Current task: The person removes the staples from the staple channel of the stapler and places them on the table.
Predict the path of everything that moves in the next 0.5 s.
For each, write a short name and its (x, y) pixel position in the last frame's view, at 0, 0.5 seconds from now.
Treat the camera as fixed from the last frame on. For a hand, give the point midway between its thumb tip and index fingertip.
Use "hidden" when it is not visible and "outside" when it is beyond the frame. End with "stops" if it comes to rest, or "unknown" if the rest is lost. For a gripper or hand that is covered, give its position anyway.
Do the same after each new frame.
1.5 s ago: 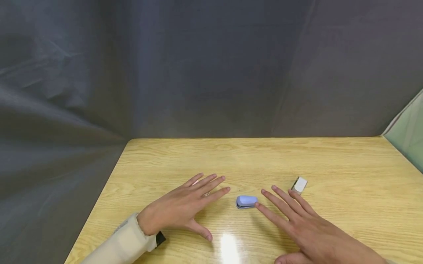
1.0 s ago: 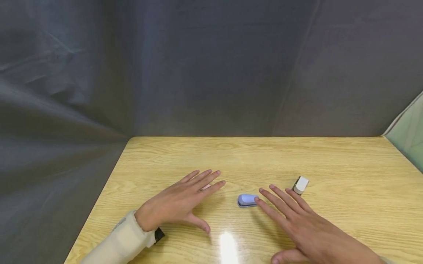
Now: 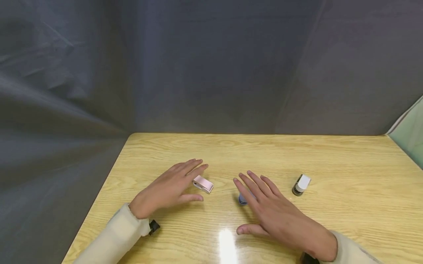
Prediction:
right hand: (241, 205) (227, 192)

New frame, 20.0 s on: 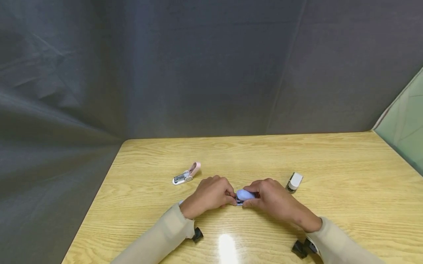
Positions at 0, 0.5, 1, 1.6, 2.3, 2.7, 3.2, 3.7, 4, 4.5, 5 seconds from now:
right hand: (247, 201) (251, 199) (258, 198) (260, 191) (253, 184) (251, 190) (248, 195) (248, 196) (248, 197) stops

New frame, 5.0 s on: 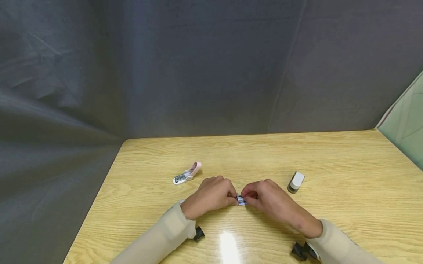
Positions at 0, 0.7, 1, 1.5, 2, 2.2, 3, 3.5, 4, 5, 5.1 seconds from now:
blue mini stapler: (243, 201) (243, 201) (242, 201) (241, 201) (243, 200) (243, 201) (254, 196) stops
small silver staple strip: hidden hidden hidden hidden (243, 195) (245, 199) (247, 221) (247, 223) stops
right hand: (247, 198) (249, 197) (248, 198) (247, 198) (250, 196) (252, 201) (254, 218) (254, 222) (256, 220) (300, 203) (304, 195)

